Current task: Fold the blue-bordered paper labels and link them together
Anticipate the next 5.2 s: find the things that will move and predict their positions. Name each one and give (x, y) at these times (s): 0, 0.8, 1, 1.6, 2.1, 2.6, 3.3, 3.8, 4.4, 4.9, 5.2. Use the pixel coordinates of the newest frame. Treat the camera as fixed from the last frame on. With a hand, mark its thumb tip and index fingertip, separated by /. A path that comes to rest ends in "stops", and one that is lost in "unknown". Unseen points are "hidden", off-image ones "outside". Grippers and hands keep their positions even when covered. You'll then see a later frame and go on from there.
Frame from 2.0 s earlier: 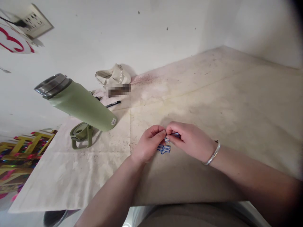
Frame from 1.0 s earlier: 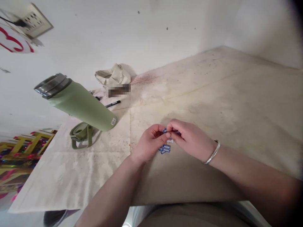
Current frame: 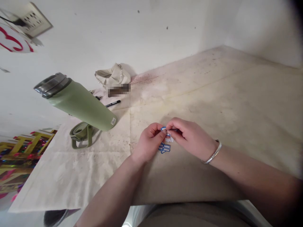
linked blue-bordered paper labels: (167, 130) (167, 129) (168, 130) (168, 131) (168, 131) (164, 127) (160, 124) (162, 125) (164, 127) (166, 128) (166, 130)
left hand: (168, 130)/(166, 133) (165, 128)/(164, 133) (166, 129)/(164, 133) (167, 129)/(164, 134) (166, 129)/(164, 133) (161, 125)/(159, 130) (155, 124)/(156, 128) (158, 124)/(157, 130) (160, 126)/(159, 130) (162, 126)/(161, 132) (170, 131)/(168, 135)
right hand: (169, 131)/(168, 132) (167, 134)/(163, 128) (167, 134)/(161, 128) (168, 135)/(162, 129) (168, 135)/(162, 127) (168, 133)/(164, 124) (166, 144)/(164, 138) (167, 141)/(164, 128) (171, 137)/(167, 134) (169, 138)/(168, 135) (167, 141)/(169, 137)

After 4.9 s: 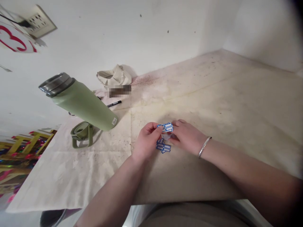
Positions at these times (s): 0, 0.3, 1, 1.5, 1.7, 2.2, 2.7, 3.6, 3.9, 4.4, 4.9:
linked blue-bordered paper labels: (167, 127) (167, 130) (168, 132) (168, 132) (168, 132) (169, 133) (169, 133) stops
left hand: (163, 126)/(161, 132) (170, 130)/(169, 135) (172, 133)/(171, 137) (172, 133)/(172, 136) (173, 132)/(172, 136) (173, 133)/(173, 137) (172, 133)/(172, 138) (173, 134)/(172, 139) (173, 135)/(171, 140) (173, 136)/(173, 139) (174, 138)/(174, 136)
right hand: (170, 138)/(169, 136) (168, 141)/(169, 137) (170, 144)/(171, 139) (169, 144)/(170, 138) (170, 144)/(170, 139) (169, 145)/(170, 138) (169, 144)/(169, 138) (170, 145)/(170, 138) (170, 145)/(169, 138) (172, 145)/(170, 138) (173, 145)/(170, 138)

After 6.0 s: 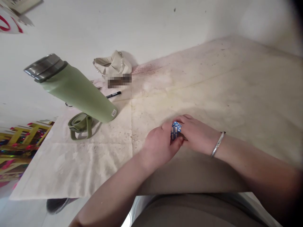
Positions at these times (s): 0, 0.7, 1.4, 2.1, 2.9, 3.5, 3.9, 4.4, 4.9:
linked blue-bordered paper labels: (176, 129) (176, 126) (164, 122) (163, 123) (165, 120) stops
left hand: (180, 138)/(172, 128) (174, 131)/(176, 130) (161, 123)/(159, 127) (161, 125)/(161, 125) (162, 123)/(163, 122) (160, 125)/(162, 123) (160, 123)/(161, 122) (160, 124)/(161, 124) (162, 125)/(162, 125)
right hand: (180, 137)/(172, 129) (174, 137)/(172, 132) (173, 138)/(171, 131) (173, 137)/(171, 131) (173, 133)/(173, 131) (173, 135)/(172, 130) (173, 136)/(172, 131) stops

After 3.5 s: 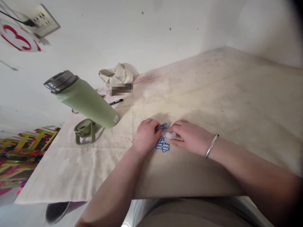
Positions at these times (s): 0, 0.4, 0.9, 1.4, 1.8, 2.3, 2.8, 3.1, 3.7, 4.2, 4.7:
left hand: (159, 130)/(160, 128) (158, 128)/(159, 127) (159, 129)/(160, 129) (160, 130)/(161, 129) (161, 130)/(161, 129) (162, 131)/(162, 131) (162, 131)/(162, 131) (162, 131)/(163, 131) (163, 132)/(164, 133) (165, 133)/(165, 134) (165, 134)/(166, 135)

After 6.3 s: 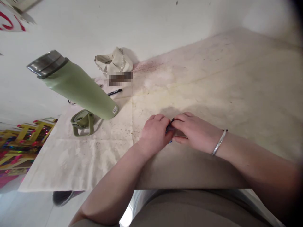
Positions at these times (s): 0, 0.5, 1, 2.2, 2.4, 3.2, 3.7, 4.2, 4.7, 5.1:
left hand: (172, 131)/(169, 128) (172, 131)/(169, 127) (172, 132)/(169, 127) (173, 133)/(170, 127) (174, 133)/(170, 127) (173, 135)/(170, 128) (174, 131)/(170, 128) (166, 124)/(168, 126) stops
right hand: (173, 136)/(173, 130) (174, 137)/(174, 130) (175, 137)/(174, 130) (176, 139)/(174, 131) (175, 139)/(174, 131) (176, 140)/(175, 132) (175, 138)/(174, 131) (174, 133)/(174, 130) (173, 128)/(173, 128) (174, 125)/(173, 127)

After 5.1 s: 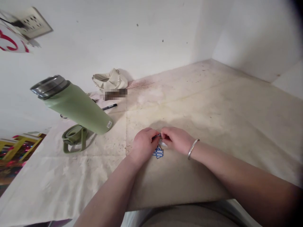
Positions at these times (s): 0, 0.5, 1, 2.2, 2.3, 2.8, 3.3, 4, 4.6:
linked blue-bordered paper labels: (159, 136) (164, 129) (149, 123) (156, 126) (155, 127) (154, 128) (154, 129) stops
bunch of loose blue-and-white labels: (160, 149) (160, 149) (160, 149) (161, 130) (161, 129) (163, 127) (165, 128) (157, 138) (151, 135)
left hand: (157, 138)/(160, 140) (162, 135)/(163, 133) (148, 126)/(149, 127) (157, 129)/(158, 132) (156, 129)/(157, 132) (158, 129)/(159, 130) (159, 129)/(156, 134) (142, 121)/(155, 123) (139, 120)/(144, 119)
right hand: (165, 139)/(164, 141) (162, 133)/(162, 129) (156, 149)/(154, 137) (159, 133)/(156, 130) (159, 133)/(157, 130) (160, 127)/(161, 127) (162, 123)/(165, 127) (167, 123)/(161, 114) (174, 115)/(166, 117)

